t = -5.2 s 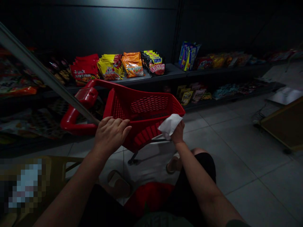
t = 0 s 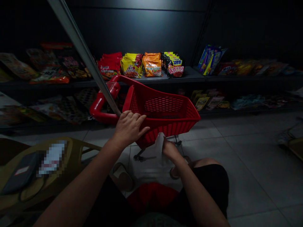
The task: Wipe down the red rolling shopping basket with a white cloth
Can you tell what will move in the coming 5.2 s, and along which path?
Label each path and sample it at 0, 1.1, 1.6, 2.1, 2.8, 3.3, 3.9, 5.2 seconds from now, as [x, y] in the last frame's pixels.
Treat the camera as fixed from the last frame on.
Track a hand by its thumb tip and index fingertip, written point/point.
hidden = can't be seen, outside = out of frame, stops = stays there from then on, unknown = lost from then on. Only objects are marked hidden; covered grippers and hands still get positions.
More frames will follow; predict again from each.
white cloth: [159, 145] [158, 153] [151, 157] [157, 151] [158, 146] [162, 125] [172, 124] [152, 137]
left hand: [149, 128]/[147, 116] [157, 159]/[153, 143] [146, 148]/[147, 143] [147, 142]/[148, 138] [156, 153]/[157, 144] [151, 128]/[154, 116] [142, 130]/[146, 125] [138, 127]/[141, 124]
right hand: [159, 144]/[159, 138] [160, 145]/[160, 130] [161, 150]/[159, 140] [166, 148]/[169, 135] [160, 155]/[159, 144] [160, 135]/[155, 127] [175, 129]/[171, 123] [152, 137]/[152, 132]

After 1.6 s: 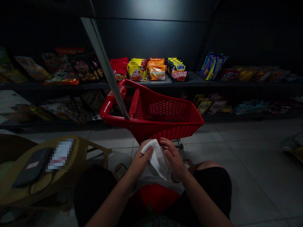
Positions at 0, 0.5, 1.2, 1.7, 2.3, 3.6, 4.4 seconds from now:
red rolling shopping basket: [163, 116] [163, 116] [163, 116] [163, 115] [157, 120] stops
white cloth: [156, 156] [162, 150] [163, 146] [167, 127] [175, 126] [156, 137] [148, 146]
left hand: [151, 147]/[152, 143] [152, 141]/[153, 138] [161, 152]/[162, 144] [157, 128]/[160, 117] [148, 130]/[152, 126] [144, 127]/[147, 124] [144, 126]/[146, 124]
right hand: [166, 150]/[164, 140] [170, 148]/[173, 136] [164, 154]/[164, 144] [164, 136]/[160, 128] [179, 131]/[175, 125] [156, 137]/[156, 132] [150, 143]/[149, 140]

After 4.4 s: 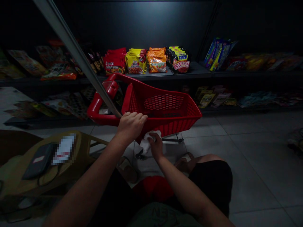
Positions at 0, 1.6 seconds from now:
right hand: [151, 138]/[150, 134] [161, 137]/[163, 137]

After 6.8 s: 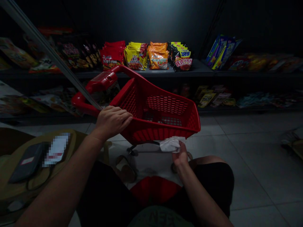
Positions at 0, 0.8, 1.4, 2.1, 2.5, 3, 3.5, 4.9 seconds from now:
red rolling shopping basket: [154, 113] [151, 112] [138, 111] [127, 113] [129, 111] [126, 113] [124, 113] [128, 113]
white cloth: [171, 144] [190, 143] [174, 140] [171, 131] [171, 123] [168, 141] [159, 152] [160, 149]
left hand: [130, 117]/[130, 117] [156, 124]/[151, 126] [133, 124]/[132, 127] [143, 131]/[140, 134] [146, 136]/[141, 141] [141, 137]/[136, 141] [139, 136]/[133, 142] [154, 144]/[152, 145]
right hand: [179, 141]/[179, 140] [187, 144]/[188, 138] [170, 144]/[166, 144] [168, 135]/[168, 127] [172, 128]/[169, 121] [167, 140]/[168, 135] [165, 136]/[164, 134] [164, 140]/[165, 136]

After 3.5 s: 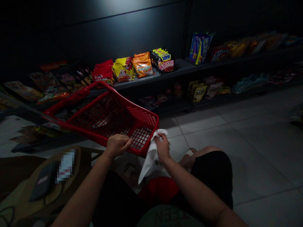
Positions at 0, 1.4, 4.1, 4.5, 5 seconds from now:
white cloth: [152, 151] [154, 148] hidden [165, 157] [165, 162]
left hand: [131, 140]/[127, 146] [145, 145]/[144, 146] [149, 143]/[146, 147] [154, 166]/[159, 158] [157, 163]/[158, 161]

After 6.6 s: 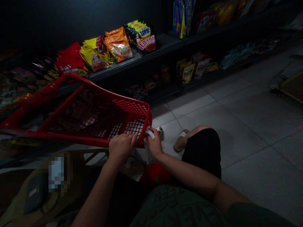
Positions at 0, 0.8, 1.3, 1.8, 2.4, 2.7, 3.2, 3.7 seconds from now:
white cloth: [149, 139] [147, 145] [151, 141] [151, 134] [152, 123] [153, 127] [156, 124] hidden
right hand: [148, 135]/[149, 130] [146, 132]/[148, 128] [147, 127]/[149, 125] [148, 123]/[149, 119] [152, 126]/[151, 118] [151, 127]/[151, 121] [155, 124]/[157, 117] unknown

